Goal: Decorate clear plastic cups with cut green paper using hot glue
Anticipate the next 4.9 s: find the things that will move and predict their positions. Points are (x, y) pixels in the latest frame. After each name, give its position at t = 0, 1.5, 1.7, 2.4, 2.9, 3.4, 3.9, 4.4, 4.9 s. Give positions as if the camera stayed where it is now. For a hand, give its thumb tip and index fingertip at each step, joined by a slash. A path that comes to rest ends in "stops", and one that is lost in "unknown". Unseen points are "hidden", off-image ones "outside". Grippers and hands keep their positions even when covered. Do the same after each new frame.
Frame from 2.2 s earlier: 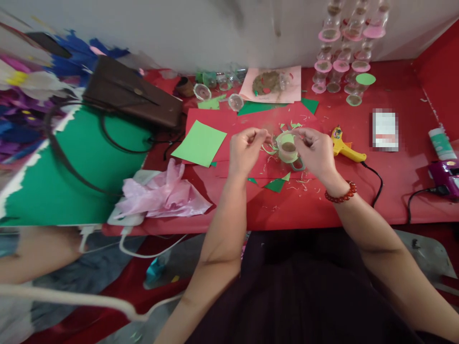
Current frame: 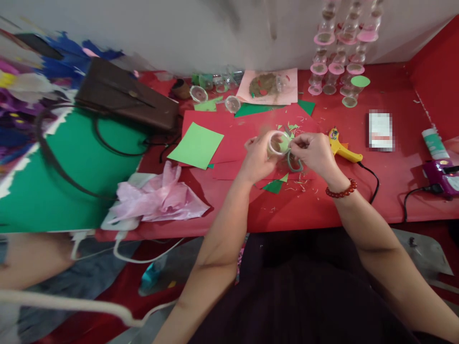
left hand: (285, 154)/(284, 138) (287, 160)/(282, 147) (286, 160)/(283, 146) (284, 159)/(281, 146) (285, 160)/(282, 148) (283, 159)/(280, 146) (285, 163)/(283, 150) (285, 159)/(283, 148) (287, 163)/(286, 150)
right hand: (292, 147)/(293, 153) (284, 154)/(282, 145) (286, 153)/(282, 144) (285, 151)/(284, 145) (291, 146)/(282, 142) (285, 146)/(280, 147) (293, 149)/(284, 149) (288, 147)/(284, 152) (295, 144)/(287, 145)

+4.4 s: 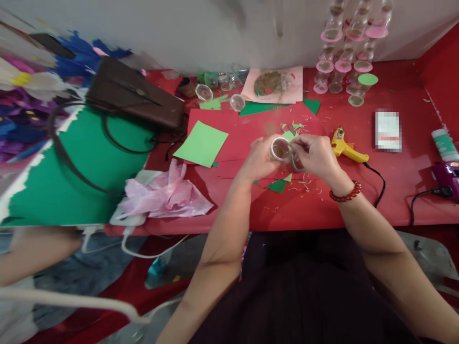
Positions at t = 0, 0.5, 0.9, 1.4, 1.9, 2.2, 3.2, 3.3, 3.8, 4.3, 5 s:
clear plastic cup hourglass with sand: (280, 149) (280, 152) (280, 150) (279, 150) (278, 150) (277, 149) (262, 132) (263, 132) (260, 132) (266, 131) (278, 139)
yellow hot glue gun: (343, 147) (343, 147) (343, 147) (343, 147) (343, 147) (343, 147) (340, 146) (340, 147) (375, 104) (336, 116) (323, 133)
right hand: (293, 147)/(288, 152) (300, 144)/(292, 145) (300, 137)/(295, 138) (292, 145)/(291, 151) (291, 146)/(291, 152) (294, 144)/(295, 148) (348, 156)/(350, 145) (348, 159)/(350, 148) (360, 125)/(362, 126) (331, 129)/(329, 140) (319, 146)/(313, 152)

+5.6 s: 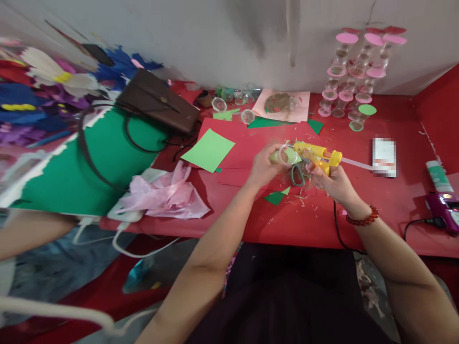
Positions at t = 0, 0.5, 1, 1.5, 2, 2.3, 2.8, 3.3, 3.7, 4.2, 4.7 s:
yellow hot glue gun: (319, 156) (321, 156) (318, 157) (316, 157) (315, 159) (314, 159) (313, 160) (311, 162) (310, 163) stops
right hand: (313, 167)/(311, 173) (315, 166)/(313, 173) (313, 167)/(311, 175) (311, 169)/(310, 176) (309, 170)/(310, 176) (307, 172)/(310, 176) (305, 173)/(309, 175) (304, 174)/(308, 176) (303, 176)/(308, 177) (300, 177)/(300, 173) (299, 179)/(297, 170)

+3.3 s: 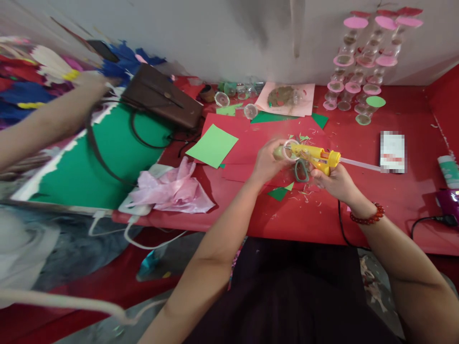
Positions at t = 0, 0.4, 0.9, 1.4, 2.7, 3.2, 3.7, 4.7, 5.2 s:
clear plastic cup hourglass with sand: (287, 151) (286, 150) (285, 149) (282, 147) (279, 143) stops
left hand: (298, 160)/(293, 146) (297, 159)/(291, 146) (293, 159)/(289, 145) (287, 157)/(284, 142) (285, 153)/(279, 140) stops
right hand: (308, 170)/(312, 172) (307, 171)/(312, 173) (304, 173)/(304, 169) (303, 175)/(301, 166) (305, 174)/(303, 167) (306, 173)/(304, 167) (308, 171)/(308, 166) stops

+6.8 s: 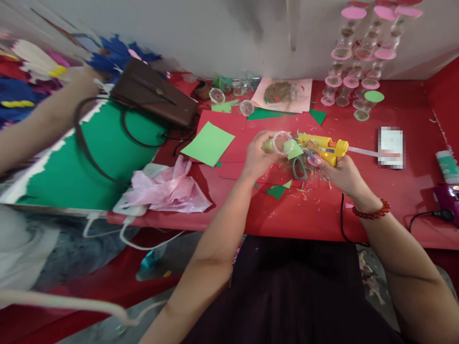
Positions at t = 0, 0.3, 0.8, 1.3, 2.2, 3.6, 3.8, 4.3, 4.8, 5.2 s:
clear plastic cup hourglass with sand: (278, 144) (281, 145) (282, 147) (285, 149) (285, 151) (285, 150) (285, 149) (271, 137) (265, 131) (266, 130)
yellow hot glue gun: (323, 147) (324, 147) (324, 148) (323, 147) (320, 149) (321, 150) (324, 146) (335, 146) (352, 157) (352, 157)
small light green paper square: (293, 149) (293, 149) (293, 149) (293, 149) (293, 149) (293, 149) (293, 149) (293, 149) (293, 149) (299, 140)
left hand: (289, 153)/(280, 139) (289, 155)/(283, 140) (290, 156)/(287, 140) (292, 158)/(288, 142) (294, 159)/(288, 145) (292, 158)/(288, 144) (291, 159)/(288, 143) (281, 146)/(271, 132) (276, 138)/(267, 127) (276, 137)/(268, 125)
right hand: (312, 158)/(316, 166) (313, 158)/(317, 166) (313, 158)/(315, 164) (311, 158)/(317, 166) (307, 162)/(313, 167) (307, 162)/(312, 167) (311, 157)/(316, 167) (344, 155)/(341, 148) (306, 158)/(302, 151) (302, 136)/(305, 148)

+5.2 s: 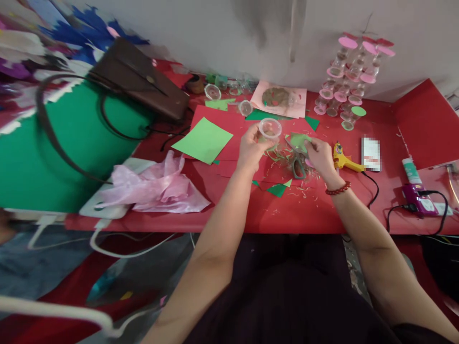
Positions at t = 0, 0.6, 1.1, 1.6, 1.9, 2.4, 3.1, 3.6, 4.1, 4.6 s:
clear plastic cup hourglass with sand: (268, 131) (286, 148) (281, 149) (279, 149) (282, 150) (291, 160) (294, 164) (293, 164) (294, 158) (302, 161)
small light green paper square: (300, 142) (303, 140) (290, 142) (286, 143) (289, 144) (293, 148) (292, 151) (296, 151) (295, 141) (302, 144)
left hand: (278, 139)/(270, 127) (296, 158)/(292, 143) (292, 157)/(289, 144) (290, 153)/(287, 143) (293, 155)/(289, 141) (298, 162)/(294, 148) (298, 165)/(293, 140) (298, 162)/(294, 137) (293, 148)/(295, 138) (299, 153)/(297, 148)
right hand: (302, 140)/(303, 151) (306, 146)/(300, 155) (297, 160)/(286, 140) (286, 169)/(283, 142) (299, 160)/(299, 133) (287, 174)/(291, 140) (303, 157)/(292, 150) (307, 155)/(297, 157) (308, 150)/(303, 134) (314, 147)/(307, 147)

